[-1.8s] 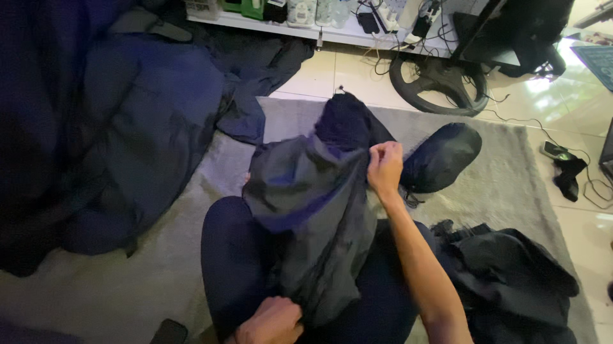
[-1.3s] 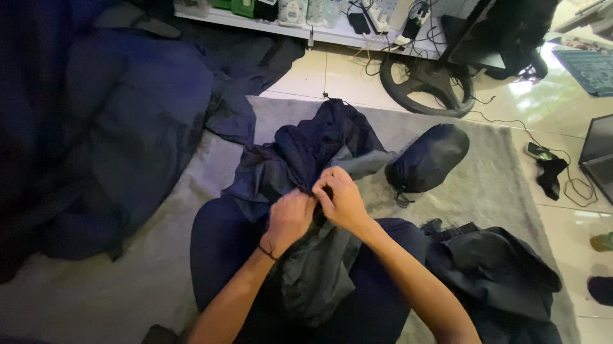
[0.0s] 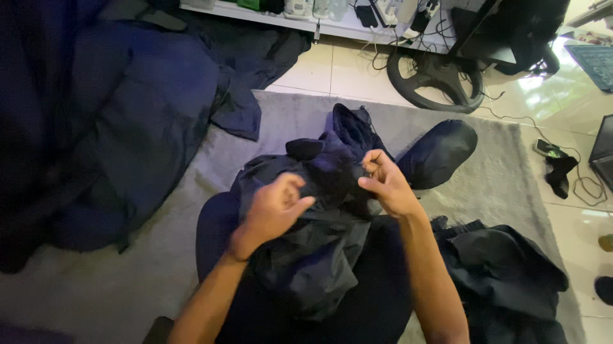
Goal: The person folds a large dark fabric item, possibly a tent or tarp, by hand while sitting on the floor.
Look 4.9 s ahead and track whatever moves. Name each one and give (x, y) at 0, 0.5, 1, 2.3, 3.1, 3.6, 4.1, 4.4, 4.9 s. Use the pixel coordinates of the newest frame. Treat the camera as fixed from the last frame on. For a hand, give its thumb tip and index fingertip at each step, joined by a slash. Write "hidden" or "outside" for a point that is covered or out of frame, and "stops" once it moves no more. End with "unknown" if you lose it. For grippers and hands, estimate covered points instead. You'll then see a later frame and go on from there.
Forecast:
dark grey rain jacket: (314, 208) (314, 205) (315, 205) (317, 194) (326, 191) (324, 187) (327, 183) (328, 185) (330, 180)
left hand: (312, 201)/(299, 186) (355, 204)/(348, 201) (352, 214)/(338, 206) (291, 177)/(292, 174) (296, 175)/(293, 180) (318, 196)/(314, 209) (322, 207)/(320, 212) (300, 183)/(302, 187) (327, 208)/(309, 208)
right hand: (358, 182)/(366, 162) (364, 192)/(374, 177) (352, 197)/(357, 186) (294, 187)/(296, 197) (397, 119)/(396, 113) (340, 198)/(359, 214) (338, 203)/(339, 210) (378, 201)/(372, 203) (382, 204)/(375, 207)

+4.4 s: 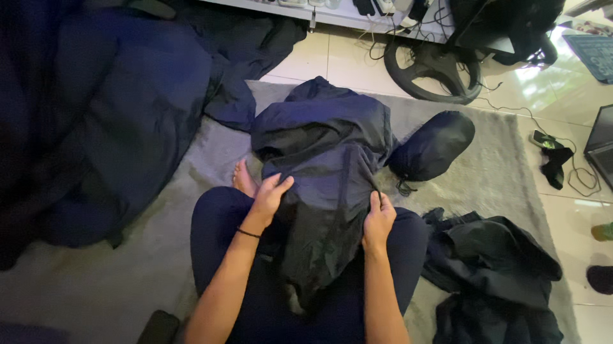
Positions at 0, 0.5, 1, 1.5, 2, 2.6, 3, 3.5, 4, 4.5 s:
left hand: (295, 175)/(297, 179) (322, 200)/(304, 200) (309, 188)/(309, 198) (294, 175)/(297, 179) (326, 211)/(312, 200) (300, 174)/(297, 188) (292, 175)/(281, 172) (321, 204)/(320, 193) (299, 178)/(310, 192) (285, 177)/(285, 174)
right hand: (374, 192)/(367, 195) (377, 196)/(371, 199) (383, 193)/(390, 197) (353, 197)/(348, 205) (372, 196)/(367, 191) (350, 196)/(346, 202) (353, 198)/(352, 202) (328, 202)/(326, 201) (328, 210)/(335, 221) (318, 230)/(328, 222)

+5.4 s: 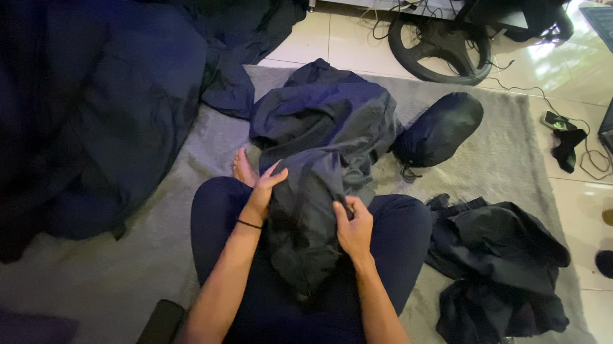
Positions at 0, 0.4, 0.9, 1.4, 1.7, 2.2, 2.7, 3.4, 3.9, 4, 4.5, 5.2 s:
left hand: (292, 167)/(288, 157) (322, 228)/(318, 211) (305, 171)/(303, 178) (321, 211)/(316, 210) (315, 198)/(311, 190) (286, 170)/(286, 167) (292, 165)/(287, 173) (276, 155)/(271, 168) (273, 172)/(278, 162) (253, 160)/(242, 144) (281, 159)/(278, 168) (305, 213)/(317, 179)
right hand: (337, 202)/(339, 208) (353, 204)/(348, 212) (336, 207)/(333, 221) (368, 157)/(380, 160) (371, 106)/(384, 82) (323, 173)/(340, 160) (346, 184)/(343, 192) (328, 206)/(330, 204) (366, 179)/(363, 187) (366, 180)/(364, 187) (321, 230)/(312, 228) (334, 192)/(339, 191)

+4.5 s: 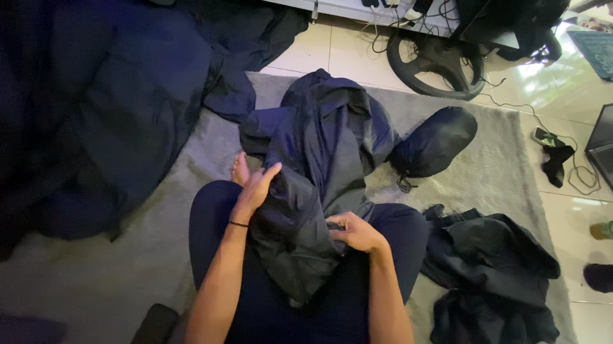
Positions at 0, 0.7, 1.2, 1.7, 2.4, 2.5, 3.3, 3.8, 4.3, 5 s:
left hand: (284, 164)/(279, 172) (305, 218)/(317, 184) (278, 184)/(269, 153) (317, 199)/(304, 203) (298, 178)/(292, 181) (290, 176)/(283, 177) (299, 167)/(302, 174) (299, 174)/(295, 170) (294, 167)/(294, 177) (291, 192)/(294, 177)
right hand: (322, 235)/(313, 232) (335, 198)/(339, 198) (353, 195)/(356, 204) (366, 192)/(365, 206) (341, 188)/(342, 190) (355, 187)/(352, 188) (354, 174)/(350, 178) (365, 181)/(365, 180) (344, 183)/(347, 193) (326, 206)/(332, 193)

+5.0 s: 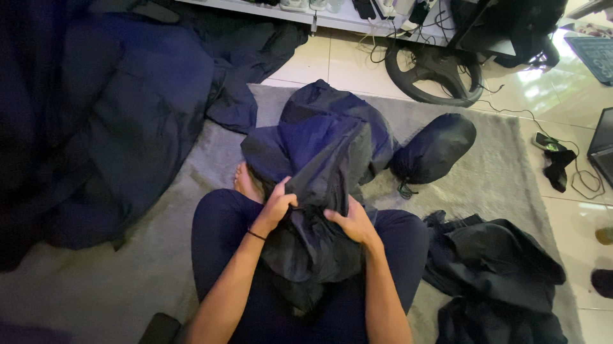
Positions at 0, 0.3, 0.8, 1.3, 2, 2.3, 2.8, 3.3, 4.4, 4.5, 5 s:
left hand: (291, 199)/(294, 185) (296, 175)/(288, 172) (291, 176)/(289, 183) (274, 169)/(276, 181) (277, 173)/(274, 175) (273, 186)/(260, 160) (315, 211)/(323, 203) (320, 196)/(307, 187) (286, 193)/(278, 184) (293, 193)/(291, 188) (298, 182)/(300, 174)
right hand: (325, 213)/(331, 200) (340, 199)/(349, 215) (349, 195)/(352, 210) (333, 208)/(335, 214) (374, 185)/(369, 199) (339, 220)/(338, 216) (364, 190)/(350, 204) (326, 201)/(331, 209) (345, 200)/(352, 196) (342, 190)/(337, 190) (343, 211)/(355, 214)

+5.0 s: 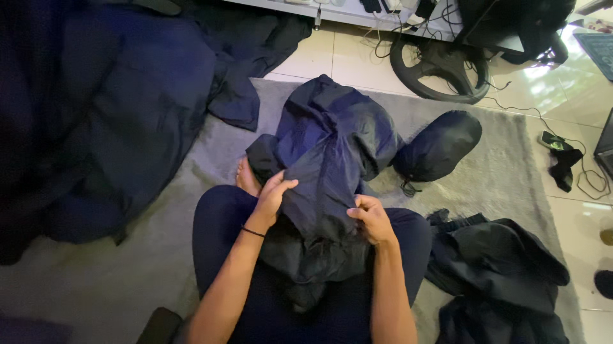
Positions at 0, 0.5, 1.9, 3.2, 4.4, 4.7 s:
left hand: (300, 180)/(302, 172) (315, 209)/(306, 183) (307, 188)/(281, 180) (290, 169)/(288, 176) (296, 188)/(281, 183) (301, 184)/(285, 175)
right hand: (346, 211)/(357, 213) (332, 198)/(332, 200) (348, 191)/(355, 206) (363, 187)/(361, 194) (353, 191)/(358, 208) (350, 198)/(349, 205)

